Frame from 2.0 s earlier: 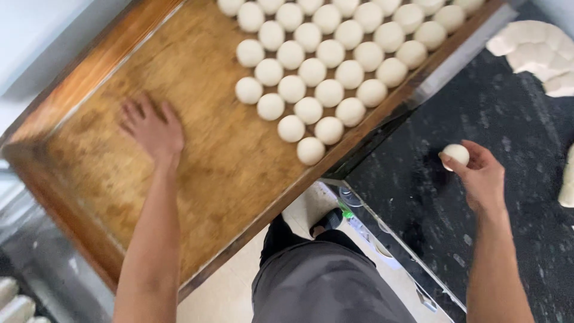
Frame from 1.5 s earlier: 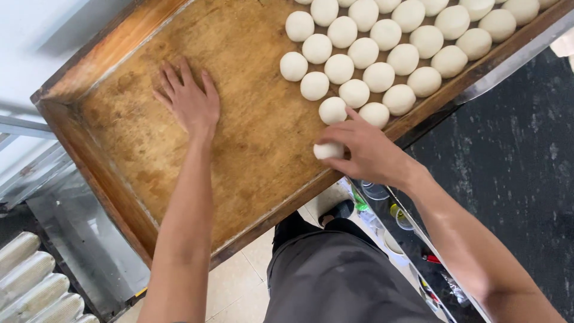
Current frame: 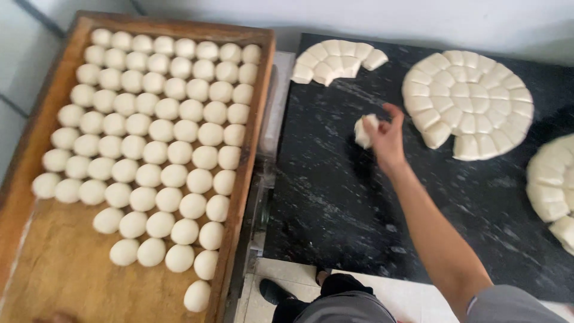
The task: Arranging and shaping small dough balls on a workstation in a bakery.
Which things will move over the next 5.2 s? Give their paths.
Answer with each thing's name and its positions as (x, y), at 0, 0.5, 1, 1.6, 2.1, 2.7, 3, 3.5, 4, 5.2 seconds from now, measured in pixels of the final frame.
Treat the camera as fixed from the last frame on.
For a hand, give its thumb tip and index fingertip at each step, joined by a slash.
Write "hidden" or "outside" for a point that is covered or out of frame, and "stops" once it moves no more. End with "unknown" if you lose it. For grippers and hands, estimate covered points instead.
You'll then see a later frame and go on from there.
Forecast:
white dough ball: (365, 131) (330, 156) (327, 165) (320, 177) (323, 178) (346, 167) (226, 224) (168, 292) stops
white dough ball: (375, 59) (375, 59) (375, 59) (375, 59) (375, 59) (375, 59) (371, 59) (366, 59) (361, 59) (339, 156)
right hand: (365, 122)/(382, 108) (313, 151)/(329, 148) (306, 163)/(323, 158) (304, 176)/(313, 174) (307, 176)/(315, 174) (332, 177)/(345, 156) (214, 251)/(201, 224) (147, 296)/(113, 271) (359, 63)/(367, 62) (319, 151)/(335, 152)

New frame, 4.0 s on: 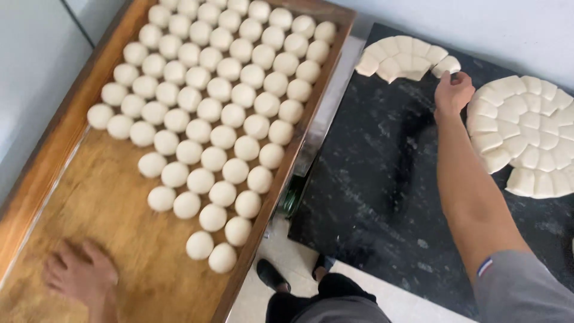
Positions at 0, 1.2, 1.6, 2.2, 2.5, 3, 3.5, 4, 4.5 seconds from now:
white dough ball: (447, 67) (395, 160) (406, 174) (384, 158) (389, 200) (396, 188) (399, 182) (406, 173) (188, 221)
right hand: (444, 71)/(452, 72) (381, 152)/(397, 157) (396, 167)/(407, 165) (364, 153)/(379, 155) (374, 199)/(385, 196) (383, 186)/(394, 183) (388, 179)/(398, 176) (393, 185)/(406, 167) (177, 249)/(152, 226)

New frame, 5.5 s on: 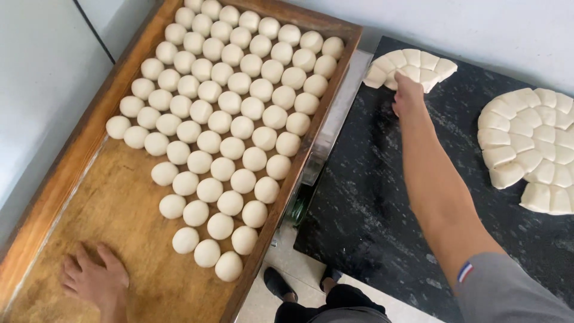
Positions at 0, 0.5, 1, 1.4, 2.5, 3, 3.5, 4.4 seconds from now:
white dough ball: (395, 81) (402, 92) (401, 175) (378, 211) (379, 196) (382, 189) (394, 185) (242, 136)
left hand: (103, 247)/(83, 248) (108, 245)/(86, 246) (107, 249)/(87, 248) (105, 249)/(84, 246) (104, 245)/(80, 242) (103, 246)/(79, 245) (103, 247)/(79, 247) (109, 238)/(82, 236)
right hand: (398, 72)/(398, 79) (409, 91)/(411, 91) (389, 175)/(400, 167) (368, 202)/(375, 198) (366, 196)/(372, 190) (369, 189)/(376, 185) (380, 181)/(388, 179) (223, 162)/(217, 134)

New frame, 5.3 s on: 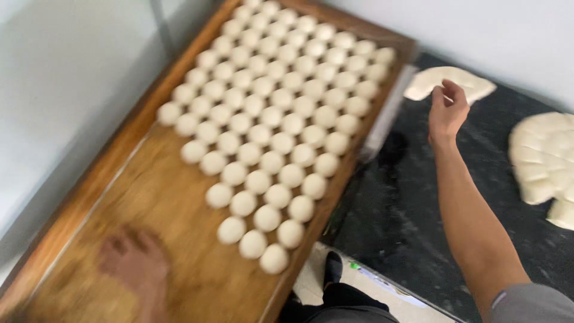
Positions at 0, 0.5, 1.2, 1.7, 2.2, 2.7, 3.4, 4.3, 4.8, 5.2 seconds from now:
white dough ball: (483, 88) (505, 87) (459, 165) (452, 179) (451, 190) (439, 199) (445, 149) (454, 160) (206, 133) (186, 141)
right hand: (437, 88)/(445, 81) (488, 87)/(509, 88) (445, 158)/(456, 156) (437, 175)/(449, 173) (439, 187)/(447, 183) (427, 191)/(437, 189) (433, 144)/(446, 146) (449, 169)/(454, 155) (206, 145)/(190, 120) (215, 102)/(202, 74)

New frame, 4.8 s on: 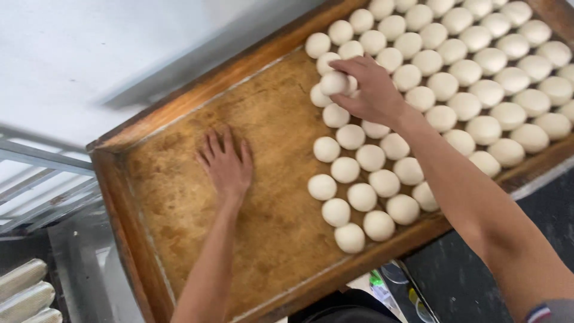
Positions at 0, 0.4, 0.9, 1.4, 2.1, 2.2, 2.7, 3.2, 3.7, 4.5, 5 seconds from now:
white dough ball: (335, 83) (307, 81) stops
white dough ball: outside outside outside outside outside (558, 259) (552, 255) (559, 239) outside (567, 280) outside
left hand: (244, 142)/(224, 126) (247, 139)/(229, 125) (224, 153)/(211, 141) (220, 154)/(208, 142) (219, 149)/(210, 137) (219, 149)/(209, 137) (223, 148)/(212, 136) (223, 148)/(211, 134) (221, 145)/(209, 134) (222, 146)/(210, 133) (232, 137)/(217, 124)
right hand: (335, 94)/(335, 62) (367, 54)/(374, 16) outside outside outside (544, 240)/(559, 248) (529, 230)/(553, 244) (544, 222)/(566, 234) (565, 217)/outside (549, 270)/outside (566, 273)/outside

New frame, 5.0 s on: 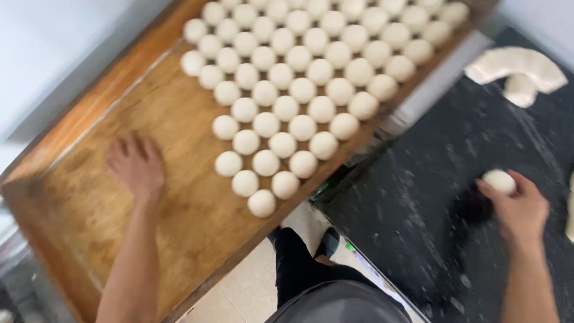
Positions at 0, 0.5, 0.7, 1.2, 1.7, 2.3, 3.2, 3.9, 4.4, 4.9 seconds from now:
white dough ball: (498, 183) (258, 57) (178, 39) (185, 50) stops
white dough ball: (520, 91) hidden hidden hidden (516, 82) (493, 176) (454, 173) (451, 194) (455, 188) (462, 184)
left hand: (148, 143)/(129, 133) (156, 143)/(134, 134) (156, 141)/(134, 131) (163, 143)/(146, 131) (149, 158)/(133, 150) (146, 154)/(131, 145) (146, 155)/(130, 147) (146, 156)/(129, 147) (146, 151)/(129, 145) (145, 156)/(129, 147)
right hand: (482, 184)/(509, 177) (260, 59)/(264, 21) (179, 52)/(169, 23) (305, 2)/outside (521, 72)/(532, 83) (482, 169)/(495, 167) (424, 162)/(447, 165) (436, 185)/(447, 183) (441, 178)/(452, 176) (445, 177)/(457, 176)

